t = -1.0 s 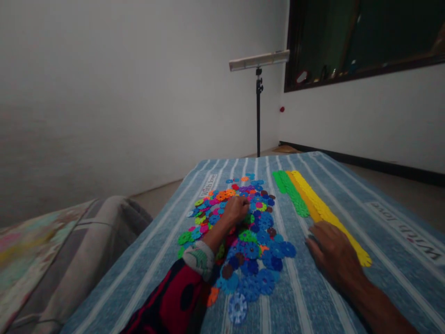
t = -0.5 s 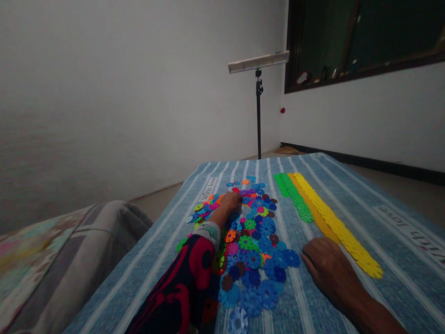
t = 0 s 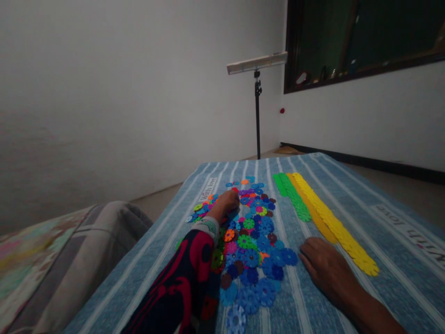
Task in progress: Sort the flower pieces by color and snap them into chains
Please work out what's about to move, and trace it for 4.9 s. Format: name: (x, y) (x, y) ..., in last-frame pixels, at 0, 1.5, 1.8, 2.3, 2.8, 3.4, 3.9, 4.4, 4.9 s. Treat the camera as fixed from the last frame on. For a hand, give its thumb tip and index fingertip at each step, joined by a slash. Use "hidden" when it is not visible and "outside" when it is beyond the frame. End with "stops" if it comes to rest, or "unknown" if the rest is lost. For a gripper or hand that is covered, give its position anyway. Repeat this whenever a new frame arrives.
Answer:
amber flower piece: hidden (317, 232) (331, 233) (333, 239) stops
left hand: (235, 205)/(237, 205) (307, 228)/(313, 229) (320, 227)/(327, 230) (318, 228)/(322, 228) (332, 244)/(326, 237) (243, 204)/(241, 201) (240, 208)/(240, 206) (239, 204)/(239, 204) (259, 208)/(262, 207)
right hand: (301, 252)/(304, 262) (372, 220)/(365, 222) (365, 221)/(358, 224) (359, 223)/(354, 225) (358, 229)/(356, 231) (355, 230)/(353, 233) (354, 229)/(353, 233) (355, 230)/(353, 234) (355, 226)/(350, 229)

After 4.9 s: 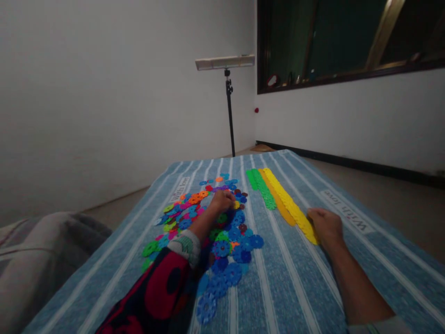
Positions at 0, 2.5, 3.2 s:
amber flower piece: (236, 204) (294, 226) hidden
left hand: (231, 205)/(234, 204) (216, 204)/(218, 202) (280, 224)/(284, 222)

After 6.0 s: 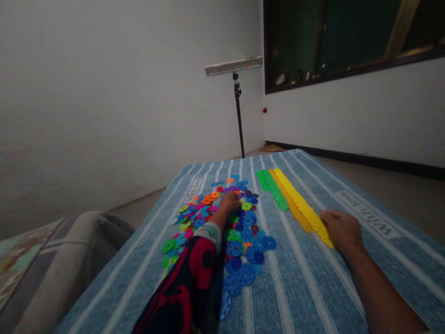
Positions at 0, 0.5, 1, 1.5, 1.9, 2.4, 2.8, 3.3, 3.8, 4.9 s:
amber flower piece: hidden hidden (246, 198) (305, 227) (306, 230) (307, 233) stops
right hand: (323, 213)/(321, 216) (322, 213)/(319, 216) (323, 211)/(319, 215) (322, 210)/(318, 215) (322, 211)/(318, 215) (322, 214)/(320, 216) (322, 215)/(321, 219) (322, 215)/(322, 219) (323, 214)/(324, 221) (252, 213)/(250, 209)

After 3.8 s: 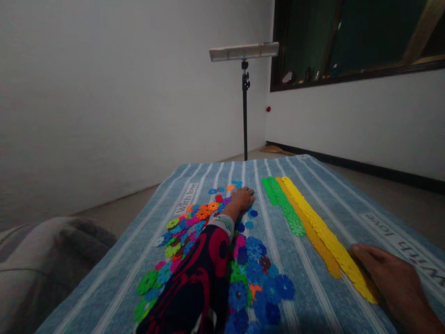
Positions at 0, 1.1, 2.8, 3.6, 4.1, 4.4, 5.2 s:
left hand: (254, 199)/(253, 196) (174, 228)/(178, 226) (156, 230)/(156, 234) (160, 219)/(161, 225) (154, 231)/(163, 226) (169, 228)/(174, 231) (193, 235)/(200, 228)
right hand: (354, 247)/(352, 253) (263, 239)/(258, 230) unknown

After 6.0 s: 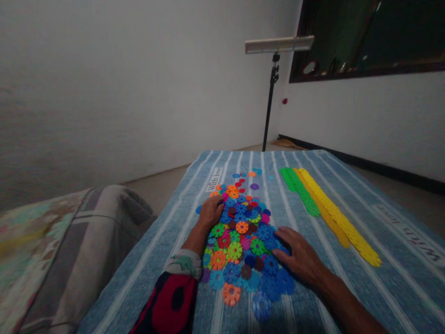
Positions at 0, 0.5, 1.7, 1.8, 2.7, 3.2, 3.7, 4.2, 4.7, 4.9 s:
small stack of blue flower pieces: hidden hidden (269, 225) (271, 225) (279, 224) (276, 225) (268, 224) (258, 224) (257, 224) (266, 219)
right hand: (274, 251)/(272, 233) (283, 273)/(283, 241) (267, 229)/(264, 220) (270, 228)/(266, 219) (276, 226)/(274, 215) (274, 230)/(271, 219) (266, 228)/(261, 217) (255, 230)/(253, 225) (257, 227)/(252, 221) (264, 222)/(261, 214)

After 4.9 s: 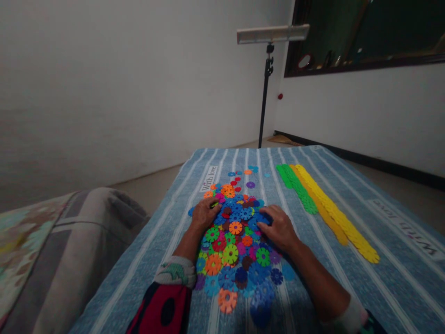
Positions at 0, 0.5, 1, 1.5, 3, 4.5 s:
small stack of blue flower pieces: (263, 219) (286, 216) (286, 230) (283, 229) (270, 196) (265, 166)
right hand: (261, 223)/(257, 215) (284, 219)/(280, 211) (289, 235)/(281, 226) (287, 235)/(278, 228) (276, 202)/(271, 201) (267, 169)/(264, 166)

